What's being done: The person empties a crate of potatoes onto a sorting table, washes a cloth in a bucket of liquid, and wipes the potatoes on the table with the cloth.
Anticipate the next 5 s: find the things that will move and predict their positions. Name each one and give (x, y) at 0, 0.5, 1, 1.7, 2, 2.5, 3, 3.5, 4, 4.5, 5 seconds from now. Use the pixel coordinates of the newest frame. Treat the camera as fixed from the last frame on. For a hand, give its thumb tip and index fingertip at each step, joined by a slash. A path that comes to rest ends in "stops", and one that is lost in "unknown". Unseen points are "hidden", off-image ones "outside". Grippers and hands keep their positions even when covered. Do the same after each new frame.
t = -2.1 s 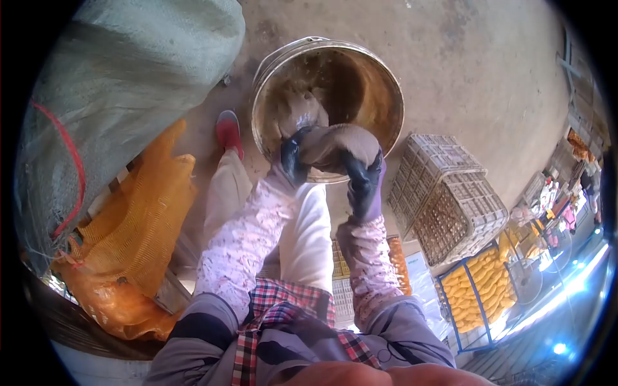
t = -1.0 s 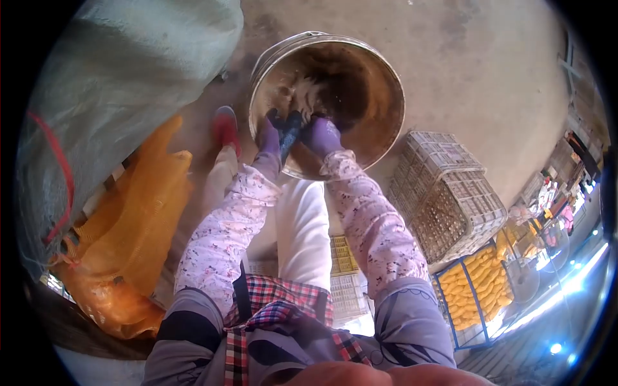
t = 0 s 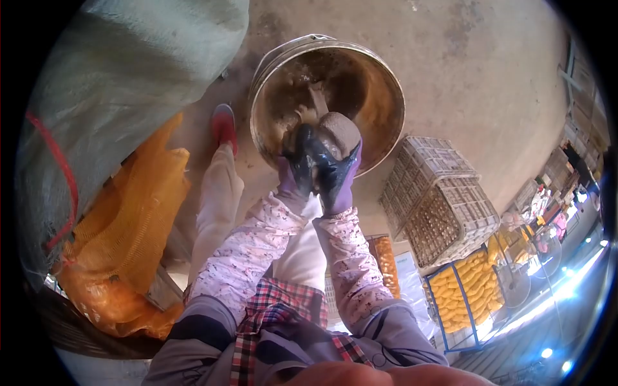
brown cloth: (331, 132) (333, 116) (337, 99) (340, 132) (333, 120) (328, 100) (331, 102) (327, 150) (332, 146) (321, 136) (312, 89)
left hand: (299, 142)/(307, 130) (292, 102)/(304, 98) (287, 107)/(291, 106) (300, 140)/(311, 127) (304, 130)/(312, 120) (280, 97)/(293, 92) (286, 109)/(294, 109) (297, 134)/(315, 128) (317, 146)/(335, 148) (304, 117)/(321, 121) (275, 121)/(280, 113)
right hand: (313, 141)/(342, 121) (357, 108)/(342, 103) (333, 113)/(348, 94) (323, 152)/(357, 121) (331, 140)/(338, 119) (349, 111)/(354, 99) (339, 115)/(343, 102) (366, 159)/(377, 138) (347, 139)/(344, 126) (351, 121)/(350, 116) (331, 109)/(335, 104)

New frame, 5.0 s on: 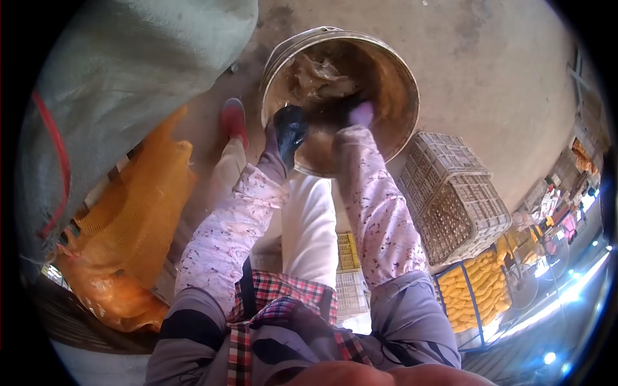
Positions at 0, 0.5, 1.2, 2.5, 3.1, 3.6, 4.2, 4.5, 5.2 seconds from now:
brown cloth: (323, 82) (334, 160) (326, 154) (321, 152) (329, 96) (338, 138) (357, 278) (402, 225) (379, 206)
left hand: (286, 113)/(291, 106) (293, 167)/(313, 154) (282, 146)/(309, 129) (295, 131)/(316, 133) (285, 151)/(297, 133) (285, 137)/(308, 144) (334, 150)/(354, 145) (362, 185)/(390, 186) (355, 196)/(385, 186)
right hand: (342, 102)/(346, 97) (353, 210)/(362, 181) (335, 216)/(339, 179) (330, 211)/(334, 199) (333, 112)/(339, 106) (331, 179)/(340, 159) (374, 346)/(398, 330) (451, 236)/(454, 213) (403, 173)/(385, 135)

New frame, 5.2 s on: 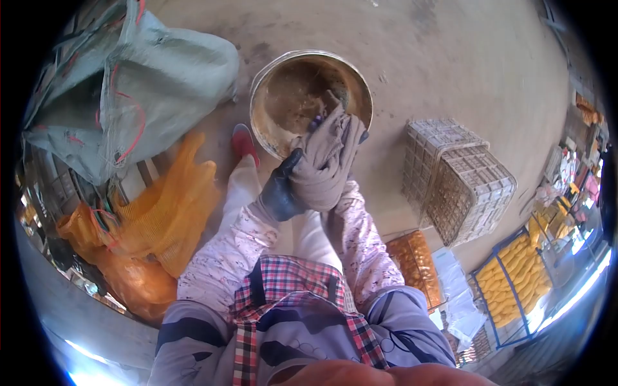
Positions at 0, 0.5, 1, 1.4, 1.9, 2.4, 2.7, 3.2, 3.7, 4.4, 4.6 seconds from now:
brown cloth: (326, 159) (311, 135) (309, 123) (320, 145) (329, 151) (306, 169) (311, 162) (322, 178) (306, 125) (307, 130) (295, 130)
left hand: (297, 149)/(329, 145) (321, 137)/(328, 130) (317, 162)/(318, 148) (310, 142)/(318, 144) (313, 128)/(327, 123) (291, 141)/(307, 144) (275, 135)/(291, 120) (310, 184)/(316, 152) (322, 167)/(323, 157) (280, 104)/(284, 92) (272, 104)/(289, 103)
right hand: (334, 130)/(324, 112) (306, 107)/(303, 101) (299, 92)/(309, 93) (328, 139)/(331, 105) (325, 164)/(331, 129) (300, 192)/(298, 150) (342, 166)/(342, 151) (324, 129)/(308, 136) (309, 130)/(294, 130) (328, 109)/(311, 111) (293, 138)/(301, 112)

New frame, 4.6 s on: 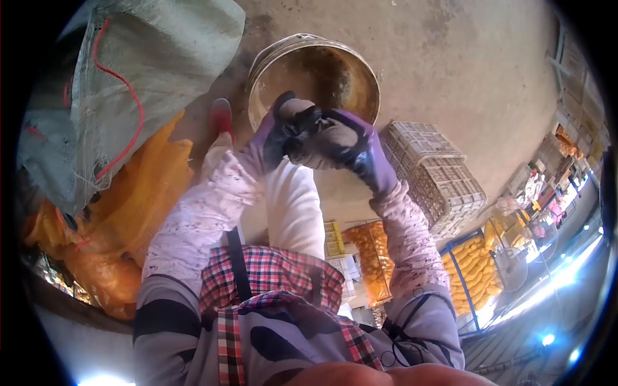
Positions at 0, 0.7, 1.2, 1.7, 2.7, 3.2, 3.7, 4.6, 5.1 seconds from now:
brown cloth: (317, 138) (345, 197) (341, 194) (325, 154) (314, 158) (317, 219) (341, 216) (337, 181) (336, 184)
left hand: (294, 102)/(311, 103) (347, 269)/(360, 257) (357, 245)/(364, 241) (335, 198)/(343, 197) (285, 112)/(301, 124) (301, 179)/(328, 174) (356, 285)/(373, 285) (347, 232)/(358, 225) (346, 242)/(363, 235)
right hand: (319, 150)/(325, 118) (367, 180)/(339, 179) (315, 168)/(324, 175) (309, 134)/(304, 132) (309, 185)/(318, 136) (378, 210)/(373, 183) (346, 189)/(329, 200) (315, 162)/(316, 160) (319, 157)/(318, 156)

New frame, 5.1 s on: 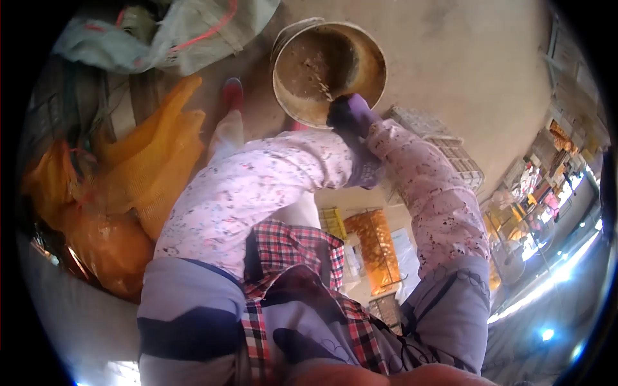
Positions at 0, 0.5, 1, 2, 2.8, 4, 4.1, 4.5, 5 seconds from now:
brown cloth: (353, 138) (421, 263) outside (196, 381) (228, 378) (223, 369) stops
left hand: (366, 189)/(381, 181) (440, 322)/(434, 356) outside (213, 374)/(208, 375) (231, 376)/(225, 380) (228, 369)/(221, 368) (233, 369)/(227, 369) (232, 363)/(225, 360) (233, 368)/(228, 367)
right hand: (335, 118)/(334, 117) (456, 201)/(426, 195) outside outside (226, 384)/outside (211, 377)/(213, 378) (210, 373)/(210, 375) (213, 379)/(213, 378) (203, 379)/(202, 378)

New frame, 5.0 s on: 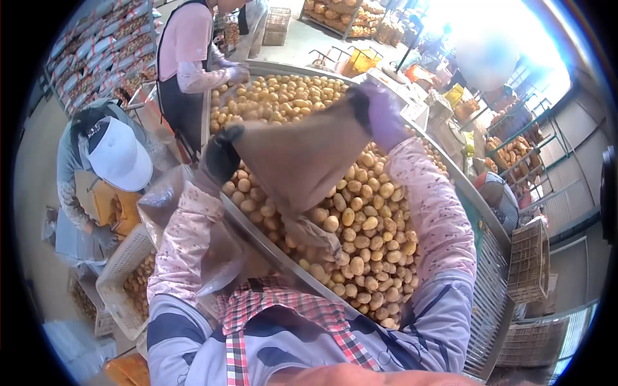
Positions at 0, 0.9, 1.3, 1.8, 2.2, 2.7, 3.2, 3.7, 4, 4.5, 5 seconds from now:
brown cloth: (297, 164) (327, 84) (314, 40) (287, 143) (279, 147) (281, 150) (278, 148) (273, 138) stops
left hand: (233, 128)/(247, 121) (253, 63)/(249, 54) (232, 17)/(242, 4) (256, 157)/(256, 142) (271, 127)/(267, 113) (268, 143)/(270, 134) (268, 144)/(269, 135) (258, 150)/(258, 139) (257, 153)/(259, 142) (268, 141)/(268, 131) (282, 143)/(277, 133)
right hand: (365, 92)/(360, 86) (414, 35)/(413, 28) (426, 37)/(428, 28) (337, 137)/(335, 118) (275, 119)/(275, 104) (281, 129)/(276, 123) (279, 135)/(281, 123) (285, 138)/(286, 123) (284, 135)/(282, 127) (282, 134)/(281, 123) (292, 130)/(292, 117)

